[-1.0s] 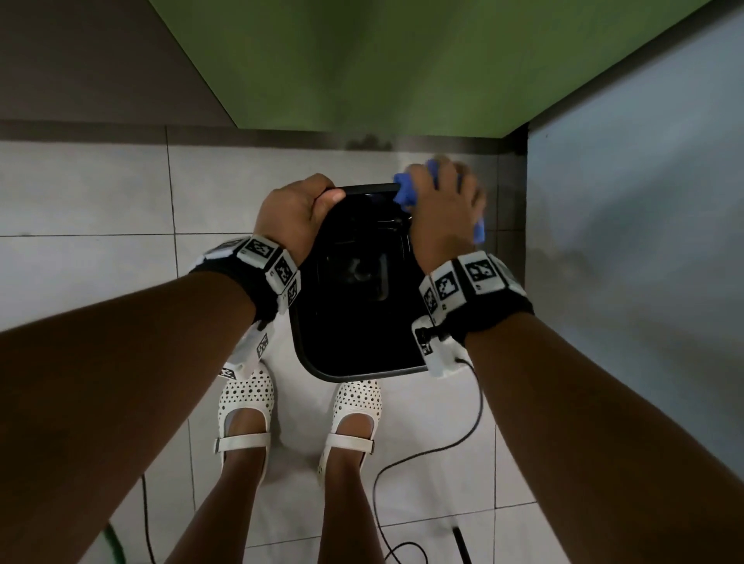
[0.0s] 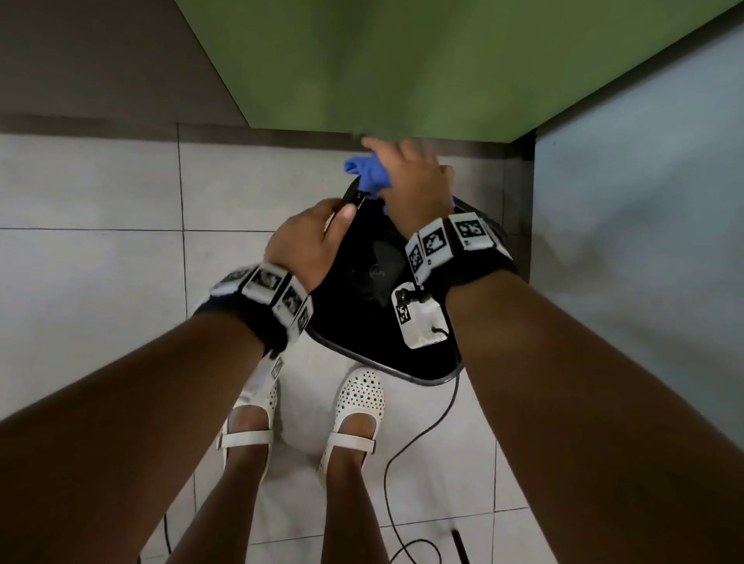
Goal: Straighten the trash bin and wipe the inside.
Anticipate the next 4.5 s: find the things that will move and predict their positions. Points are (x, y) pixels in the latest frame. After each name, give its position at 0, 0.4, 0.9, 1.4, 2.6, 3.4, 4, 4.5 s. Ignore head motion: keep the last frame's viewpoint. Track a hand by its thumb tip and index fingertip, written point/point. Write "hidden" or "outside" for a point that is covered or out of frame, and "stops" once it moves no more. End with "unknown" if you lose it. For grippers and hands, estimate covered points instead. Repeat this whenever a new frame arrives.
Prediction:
black plastic trash bin: (398, 279) (401, 277) (399, 272) (405, 281) (413, 272) (390, 269) (390, 270) (392, 275)
blue cleaning cloth: (370, 174) (411, 187) (446, 199) (417, 193) (476, 214) (405, 176) (456, 189) (461, 230)
left hand: (349, 203)/(345, 200) (351, 188)/(352, 194) (349, 188)/(350, 185) (361, 195)/(358, 194) (367, 198)/(358, 204) (338, 165)/(336, 182) (338, 164)/(335, 183) (285, 219)/(284, 223)
right hand: (387, 190)/(372, 135) (419, 202)/(423, 155) (450, 214)/(460, 178) (421, 206)/(434, 168) (466, 234)/(500, 204) (411, 192)/(422, 147) (450, 201)/(471, 165) (473, 256)/(476, 204)

